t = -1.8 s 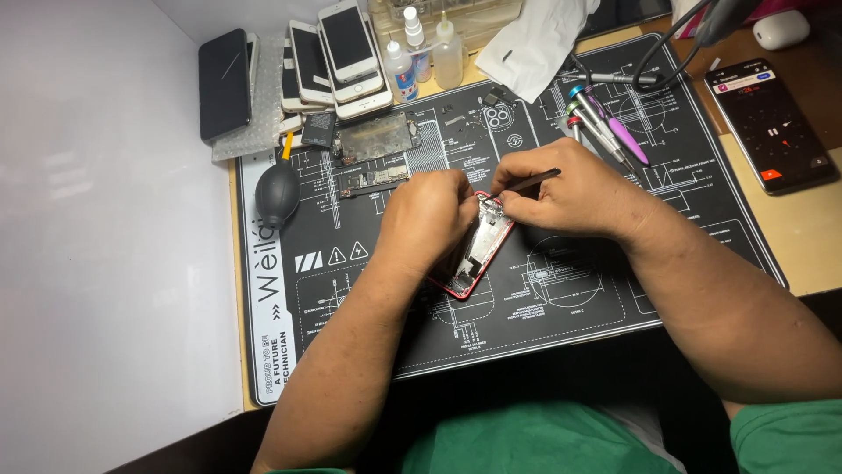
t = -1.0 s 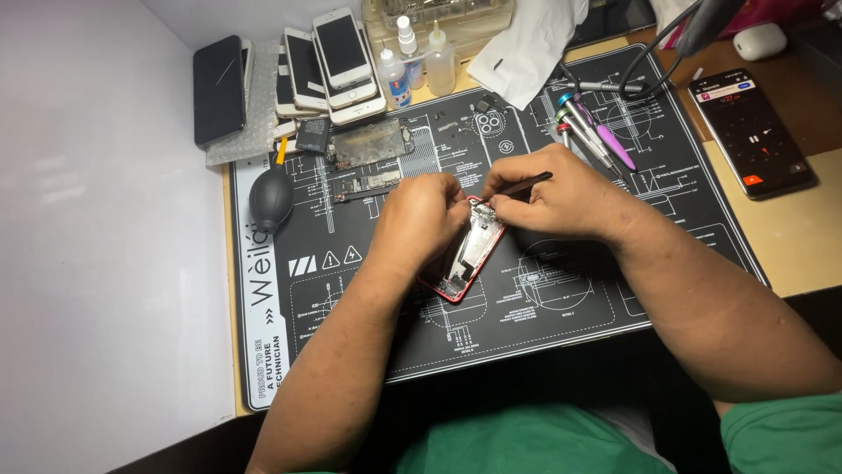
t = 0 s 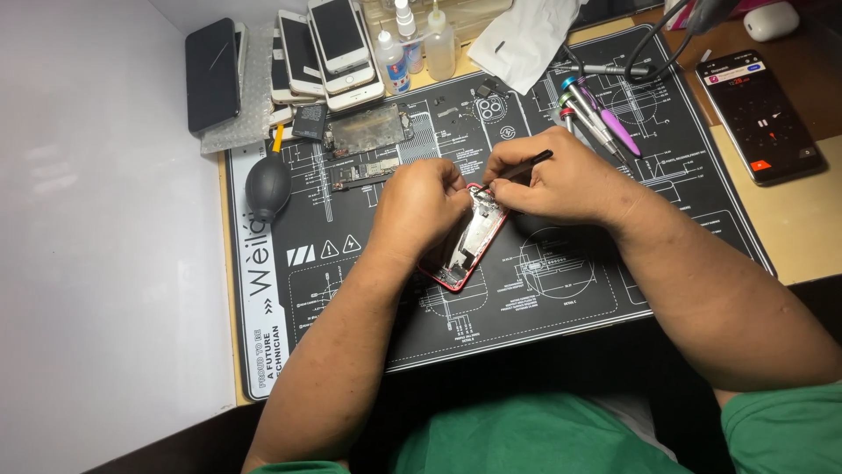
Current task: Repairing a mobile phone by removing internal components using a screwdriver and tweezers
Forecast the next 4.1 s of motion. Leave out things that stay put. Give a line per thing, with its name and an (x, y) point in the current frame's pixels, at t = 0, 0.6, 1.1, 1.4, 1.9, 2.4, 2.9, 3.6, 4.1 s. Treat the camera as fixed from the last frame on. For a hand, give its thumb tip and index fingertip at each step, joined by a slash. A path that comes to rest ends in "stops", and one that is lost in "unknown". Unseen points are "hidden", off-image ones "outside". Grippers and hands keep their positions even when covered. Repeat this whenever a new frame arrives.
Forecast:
black tweezers: (521, 167) (577, 134) (557, 173) (543, 174) stops
red-capped silver screwdriver: (570, 125) (571, 137) (571, 145) (572, 149) (570, 83) (551, 92) (535, 95) stops
right hand: (499, 187)/(500, 193) (549, 143)/(544, 145) (579, 165)/(540, 155) (568, 145)/(605, 161) (565, 82)/(556, 86) (530, 114)/(527, 101) (516, 117)/(513, 113) (523, 110)/(517, 99) (513, 120)/(508, 112)

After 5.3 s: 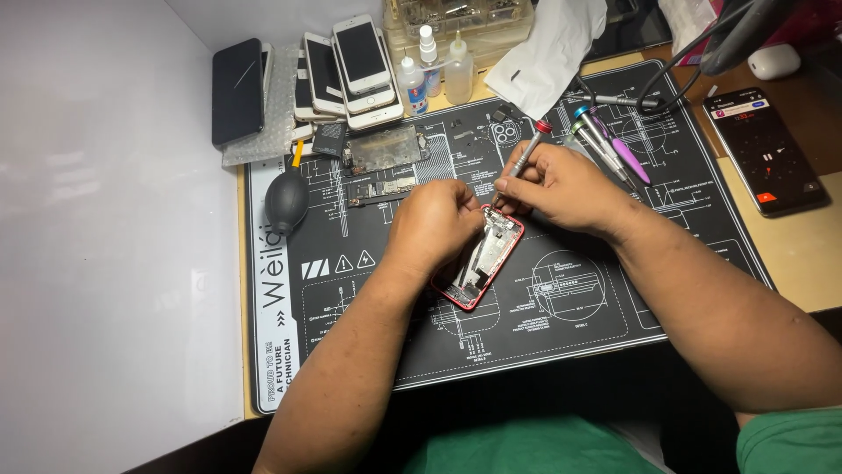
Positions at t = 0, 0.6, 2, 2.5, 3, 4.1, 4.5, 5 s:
red-capped silver screwdriver: (520, 163) (518, 166) (494, 182) (488, 180) (488, 185) (490, 188) (487, 204) (518, 163)
left hand: (479, 215)/(472, 220) (479, 216)/(472, 221) (480, 219)/(469, 223) (479, 218)/(470, 220) (479, 218)/(470, 220) (466, 214)/(475, 217) (441, 188)/(446, 179) (457, 241)/(450, 245)
right hand: (500, 186)/(498, 183) (498, 196)/(499, 188) (493, 205)/(479, 141) (494, 192)/(474, 142) (480, 186)/(462, 146) (488, 186)/(472, 150) (490, 207)/(463, 177) (517, 173)/(536, 93)

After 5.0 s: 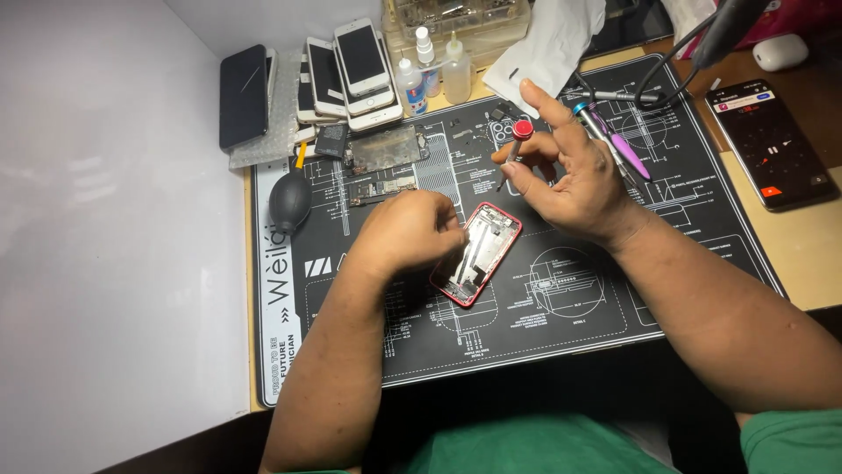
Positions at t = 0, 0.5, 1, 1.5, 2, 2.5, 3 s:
red-capped silver screwdriver: (512, 157) (508, 160) (510, 155) (510, 157) (512, 155) (521, 144) (527, 137)
left hand: (454, 235)/(448, 240) (454, 228)/(442, 235) (455, 228)/(448, 233) (457, 229)/(458, 229) (456, 226)/(454, 224) (459, 223)/(464, 219) (469, 221)/(466, 217)
right hand: (512, 167)/(527, 87) (506, 171)/(523, 88) (509, 167)/(524, 85) (510, 169)/(525, 86) (511, 167)/(526, 84) (520, 151)/(532, 77) (529, 137)/(537, 90)

